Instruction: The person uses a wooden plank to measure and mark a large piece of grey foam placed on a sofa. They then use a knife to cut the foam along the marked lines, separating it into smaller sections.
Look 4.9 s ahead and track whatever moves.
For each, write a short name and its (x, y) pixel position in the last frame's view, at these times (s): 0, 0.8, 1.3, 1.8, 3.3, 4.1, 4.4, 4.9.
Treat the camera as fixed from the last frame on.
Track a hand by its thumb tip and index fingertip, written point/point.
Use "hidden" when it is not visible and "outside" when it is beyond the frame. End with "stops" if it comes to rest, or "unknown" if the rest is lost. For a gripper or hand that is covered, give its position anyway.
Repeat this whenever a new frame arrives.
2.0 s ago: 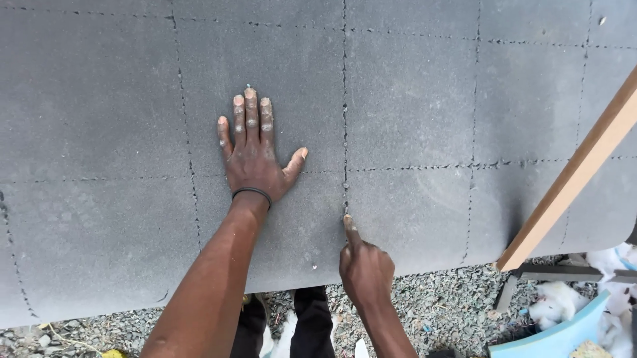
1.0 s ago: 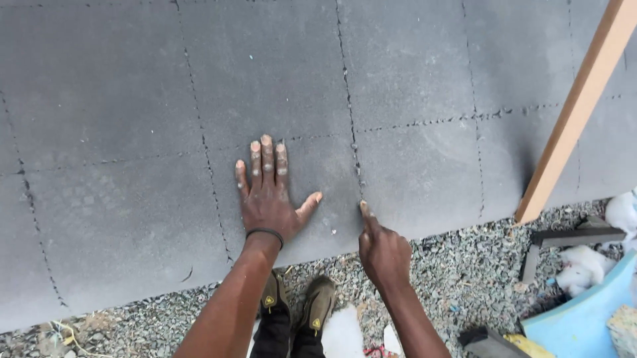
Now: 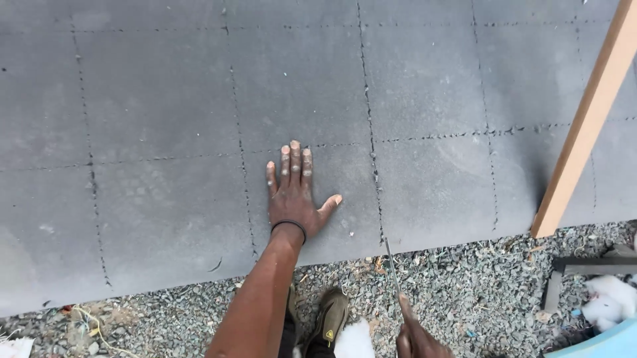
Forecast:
long thin metal knife: (401, 294) (285, 165) (274, 113) (279, 117) outside outside outside outside
left hand: (341, 192)/(306, 148) (235, 159)/(205, 115) (207, 106)/(180, 64) (229, 2)/outside (246, 12)/outside outside outside outside
right hand: (396, 328)/(402, 292) (286, 201)/(287, 165) (270, 129)/(280, 103) (272, 126)/(290, 111) outside outside outside outside

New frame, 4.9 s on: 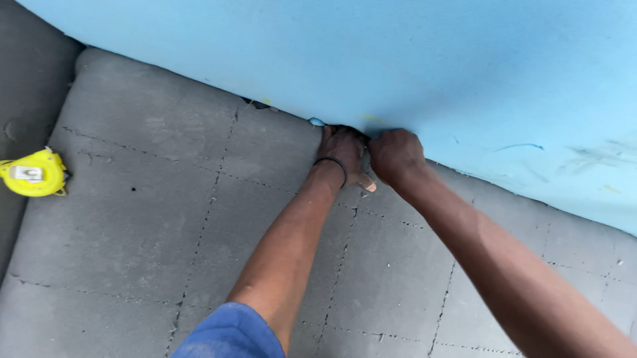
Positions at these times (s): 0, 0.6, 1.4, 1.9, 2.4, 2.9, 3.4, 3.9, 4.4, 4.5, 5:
long thin metal knife: (372, 143) (387, 148) (392, 161) (388, 164) (394, 167) (395, 170) (392, 182) (382, 200) (378, 202) (376, 211) (371, 202)
left hand: (379, 183)/(367, 146) (372, 189)/(366, 142) (338, 211)/(329, 164) (335, 209)/(326, 163) (334, 208)/(325, 162) (334, 210)/(325, 162) (333, 209)/(325, 162) (334, 211)/(326, 163) (319, 262)/(303, 212) (310, 293)/(292, 245) (312, 294)/(293, 244)
right hand: (386, 156)/(386, 164) (385, 151)/(384, 148) (388, 164)/(386, 155) (388, 167)/(382, 157) (388, 168)/(384, 159) (389, 174)/(383, 166) (384, 179)/(381, 167) (377, 200)/(371, 189) (374, 209)/(372, 195) (371, 214)/(372, 200) (365, 206)/(365, 191)

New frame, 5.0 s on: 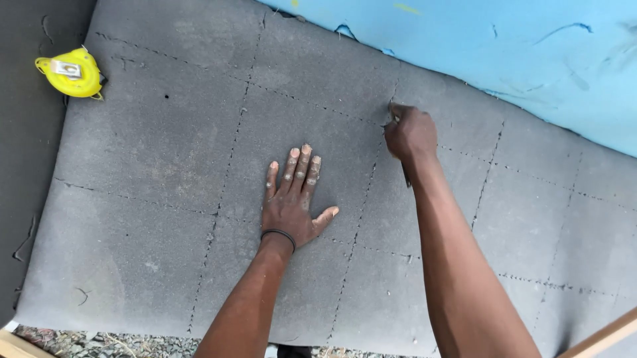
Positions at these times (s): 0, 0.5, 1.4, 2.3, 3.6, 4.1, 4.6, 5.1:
long thin metal knife: (395, 122) (392, 121) (388, 146) (378, 188) (373, 220) (368, 234) (362, 248) (359, 258)
right hand: (389, 125)/(388, 113) (388, 123)/(387, 112) (383, 149)/(382, 137) (375, 194)/(375, 174) (371, 227)/(369, 211) (368, 245)/(367, 230) (360, 268)/(359, 250) (359, 277)/(358, 258)

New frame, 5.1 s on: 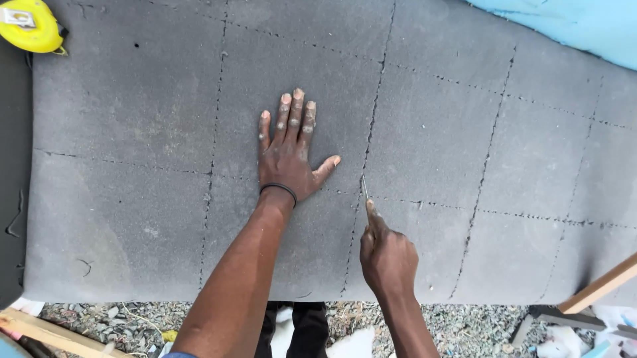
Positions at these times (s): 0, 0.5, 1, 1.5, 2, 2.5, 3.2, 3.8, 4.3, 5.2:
long thin metal knife: (370, 209) (368, 216) (365, 236) (363, 259) (358, 264) (355, 281) (348, 272) (346, 288) (348, 339) (308, 225)
left hand: (339, 158)/(311, 104) (339, 158)/(312, 106) (339, 235)/(319, 194) (339, 235)/(320, 194) (340, 234)/(319, 193) (339, 233)/(318, 192) (338, 232)/(318, 193) (338, 232)/(318, 192) (342, 231)/(324, 193) (203, 201)/(157, 157)
right hand: (372, 227)/(369, 209) (369, 233)/(366, 222) (365, 255)/(364, 242) (358, 278)/(357, 254) (358, 286)/(357, 269) (355, 305)/(354, 286) (350, 295)/(349, 266) (341, 314)/(345, 286) outside/(351, 338) (300, 256)/(312, 229)

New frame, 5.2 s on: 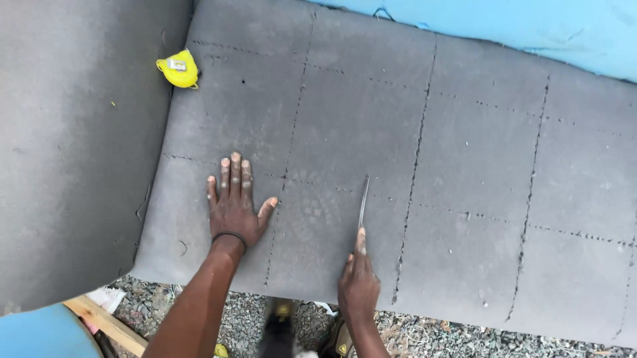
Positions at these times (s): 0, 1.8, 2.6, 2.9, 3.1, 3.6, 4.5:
long thin metal knife: (360, 229) (359, 120) (336, 0) (331, 4) outside outside outside
left hand: (277, 196)/(247, 160) (332, 43)/(315, 10) (329, 46)/(318, 15) (333, 47)/(321, 12) (331, 27)/outside (334, 48)/(325, 2) (326, 16)/outside
right hand: (352, 257)/(364, 232) (348, 150)/(363, 122) (342, 28)/(338, 13) (337, 27)/(337, 21) (338, 21)/(337, 19) outside outside/(340, 5)

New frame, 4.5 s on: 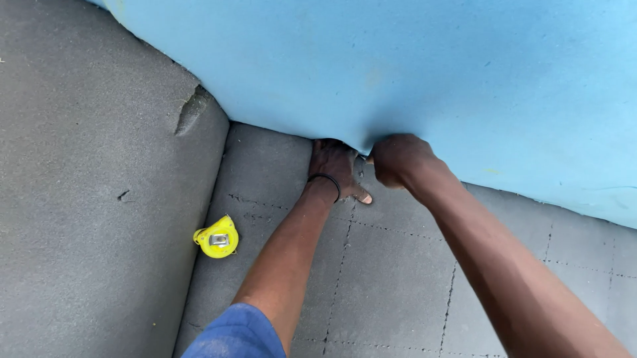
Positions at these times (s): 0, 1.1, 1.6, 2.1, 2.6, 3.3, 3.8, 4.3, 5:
long thin metal knife: (371, 159) (371, 164) (376, 167) (372, 167) (366, 161) (368, 185) (362, 202) (359, 221) (362, 241)
left hand: (378, 197)/(352, 141) (367, 197)/(346, 148) (375, 202)/(354, 152) (385, 210)/(358, 154) (379, 202)/(360, 145) (333, 243)/(317, 203) (331, 241)/(314, 201) (296, 346)/(294, 260) (296, 332)/(294, 252)
right hand: (386, 168)/(386, 173) (373, 173)/(366, 169) (378, 178)/(373, 169) (375, 168)/(368, 173) (367, 165)/(366, 167) (364, 189)/(360, 180) (358, 209)/(357, 194) (357, 230)/(355, 212) (361, 255)/(356, 236)

